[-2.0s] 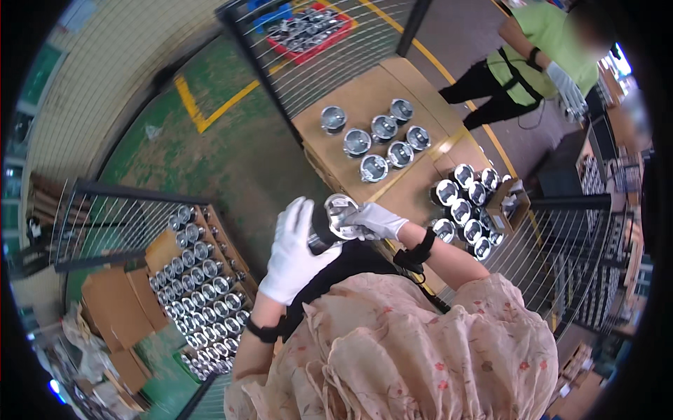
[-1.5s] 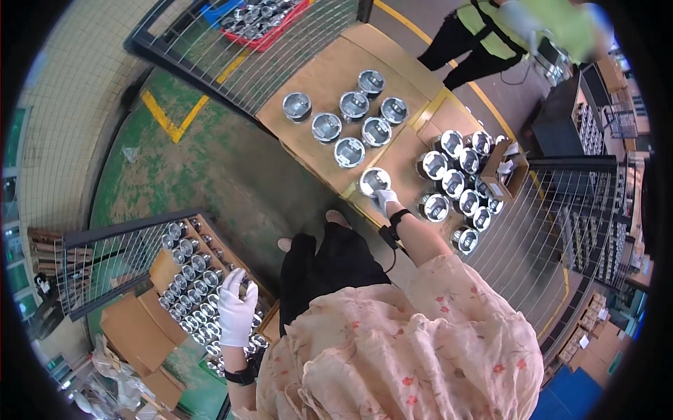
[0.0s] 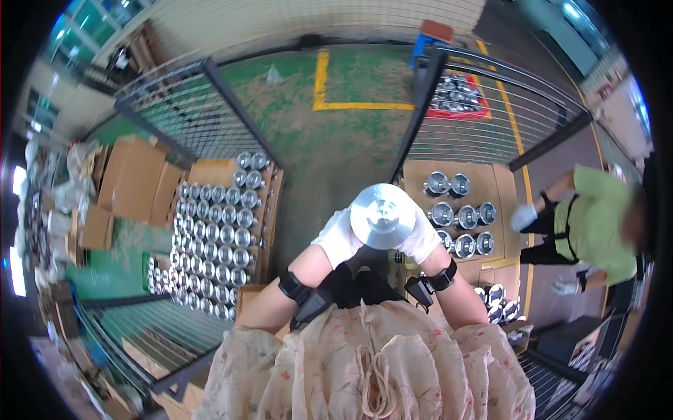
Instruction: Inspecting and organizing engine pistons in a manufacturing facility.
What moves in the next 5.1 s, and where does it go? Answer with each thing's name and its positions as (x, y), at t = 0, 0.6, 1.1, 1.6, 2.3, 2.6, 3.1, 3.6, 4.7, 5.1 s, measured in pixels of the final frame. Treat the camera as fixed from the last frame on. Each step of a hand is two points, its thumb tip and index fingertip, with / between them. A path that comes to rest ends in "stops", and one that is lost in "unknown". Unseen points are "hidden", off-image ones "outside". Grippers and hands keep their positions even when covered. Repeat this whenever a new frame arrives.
silver engine piston: (383, 216) (375, 206) (362, 217) (351, 209) (374, 232) (403, 228) (437, 260) (462, 278) stops
silver engine piston: (477, 296) (477, 296) (477, 296) (477, 296) (477, 296) (477, 296) (477, 296) (477, 296) (437, 314) (422, 233)
left hand: (371, 227)/(369, 218) (347, 186)/(352, 176) (335, 189)/(344, 185) (329, 201)/(346, 187) (383, 256)/(340, 188) (401, 248)/(392, 191) (382, 258)/(389, 220) (336, 263)/(340, 246) (325, 253)/(327, 243) (384, 234)/(383, 223)
right hand: (402, 193)/(384, 198) (381, 214)/(364, 197) (376, 225)/(347, 211) (370, 229)/(383, 183) (414, 186)/(382, 166) (427, 194)/(395, 190) (435, 267)/(428, 269) (453, 286)/(450, 284) (436, 306)/(435, 309) (449, 241)/(438, 237)

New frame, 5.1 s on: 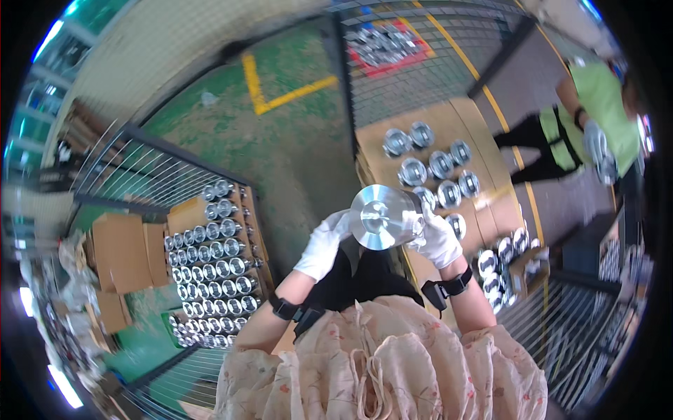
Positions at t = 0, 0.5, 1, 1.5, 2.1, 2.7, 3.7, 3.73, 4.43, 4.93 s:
silver engine piston: (432, 234) (432, 234) (432, 234) (432, 234) (432, 234) hidden (420, 237) (422, 240) (319, 270) (286, 311)
silver engine piston: (454, 226) (454, 226) (454, 226) (454, 226) (454, 226) (454, 226) (449, 229) (450, 233) (300, 237) (254, 306)
silver engine piston: (385, 217) (310, 222) (303, 230) (303, 220) (277, 248) (379, 236) (444, 291) (444, 292) (439, 277) (393, 220)
left hand: (352, 225)/(349, 212) (291, 213)/(291, 199) (270, 204)/(279, 191) (274, 205)/(275, 184) (262, 210)/(287, 187) (369, 251)/(353, 200) (440, 242)/(439, 236) (442, 245)/(439, 240) (309, 258)/(305, 253) (272, 309)/(269, 308)
right hand: (425, 206)/(412, 206) (357, 200)/(332, 190) (336, 220)/(324, 182) (341, 211)/(318, 198) (322, 260)/(327, 191) (381, 212)/(367, 209) (438, 304)/(441, 298) (438, 304)/(440, 298) (445, 272)/(445, 273) (402, 212)/(406, 210)

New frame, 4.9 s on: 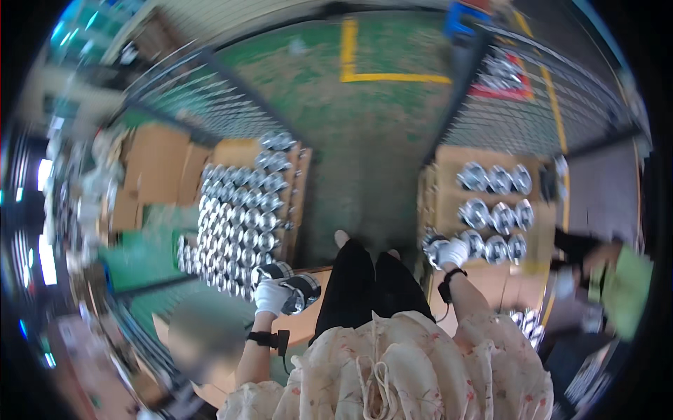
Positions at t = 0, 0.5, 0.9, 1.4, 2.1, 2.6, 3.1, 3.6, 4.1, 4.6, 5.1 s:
silver engine piston: (300, 293) (273, 288) (245, 202) (257, 160) (251, 157) stops
silver engine piston: (271, 277) (242, 282) (222, 198) (237, 157) stops
silver engine piston: (436, 250) (438, 246) (381, 225) (294, 153) (240, 138) (235, 139) (241, 136) (251, 136) (244, 139) stops
silver engine piston: (470, 245) (473, 244) (403, 241) (304, 190) (252, 153) (248, 142) (255, 136) (266, 137) (262, 138) stops
left hand: (286, 286)/(284, 282) (262, 282)/(261, 289) (238, 201)/(238, 205) (252, 160)/(250, 160) (242, 192)/(237, 188) (300, 302)/(301, 305) (302, 257)/(305, 257) (336, 269)/(339, 269) (306, 267)/(311, 267) (210, 219)/(213, 222) (279, 147)/(281, 146)
right hand: (446, 244)/(451, 244) (447, 243)/(453, 242) (403, 228)/(412, 225) (313, 187)/(314, 175) (258, 148)/(258, 147) (245, 142)/(247, 142) (248, 138)/(252, 139) (259, 140)/(262, 140) (259, 144)/(255, 143) (349, 178)/(351, 180) (385, 267)/(387, 264)

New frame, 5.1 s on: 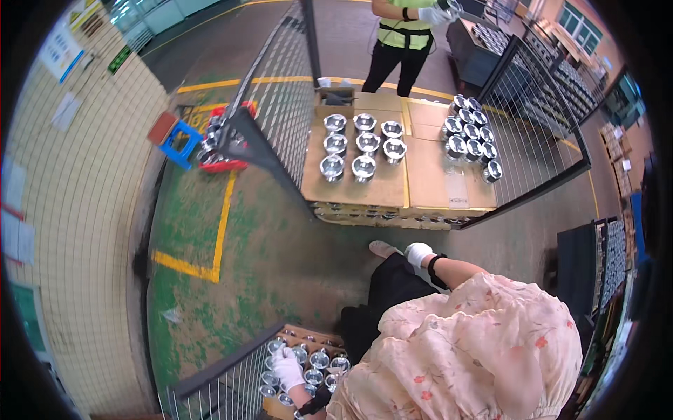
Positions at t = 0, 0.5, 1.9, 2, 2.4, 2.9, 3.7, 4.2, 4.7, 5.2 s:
silver engine piston: (392, 130) (390, 128) (448, 198) (420, 206) (347, 276) (270, 409) (279, 418) outside stops
silver engine piston: (394, 149) (391, 155) (462, 182) (431, 186) (341, 247) (289, 388) (282, 399) (285, 417) stops
silver engine piston: (364, 167) (364, 167) (385, 216) (375, 255) (360, 376) (401, 392) (373, 391) (354, 389) (320, 403) (266, 410)
silver engine piston: (367, 143) (367, 143) (364, 189) (340, 240) (366, 408) (417, 405) (398, 394) (384, 387) (343, 408) (352, 399)
left hand: (287, 350)/(286, 349) (366, 301)/(363, 304) (372, 202)/(370, 199) (355, 236)/(352, 233) (363, 385)/(368, 387) (412, 391)/(421, 390) (372, 389)/(378, 387) (366, 382)/(370, 382) (329, 399)/(344, 395) (349, 399)/(361, 392)
right hand: (409, 255)/(406, 254) (390, 150)/(384, 145) (458, 189)/(460, 191) (429, 188)/(429, 189) (337, 253)/(334, 250) (278, 394)/(278, 391) (280, 413)/(279, 408) outside/(308, 419) (314, 397)/(313, 394) (260, 406)/(260, 402)

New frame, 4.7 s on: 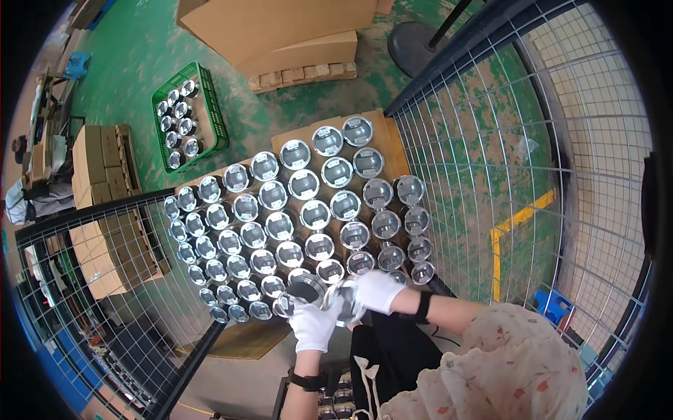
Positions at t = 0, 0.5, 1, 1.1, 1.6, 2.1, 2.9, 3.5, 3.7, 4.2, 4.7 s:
silver engine piston: (345, 299) (397, 142) (406, 150) (397, 154) stops
silver engine piston: (303, 291) (310, 332) (320, 360) (317, 360) (327, 317) (368, 227) (393, 124) (388, 126) (388, 123) (388, 126) (382, 130)
left hand: (335, 302)/(316, 308) (315, 336)/(302, 333) (330, 372)/(315, 366) (333, 375)/(316, 368) (357, 320)/(349, 327) (382, 291)/(374, 271) (334, 393)/(326, 384) (339, 389)/(332, 381) (332, 392)/(332, 381) (339, 388)/(331, 376) (337, 391)/(333, 380)
right hand: (356, 291)/(358, 285) (410, 146)/(412, 148) (410, 157)/(414, 158) (402, 159)/(406, 161) (371, 210)/(375, 219) (377, 221)/(376, 221) (406, 122)/(409, 126) (399, 124)/(405, 130) (404, 124)/(408, 127) (384, 137)/(387, 137) (385, 144)/(387, 140)

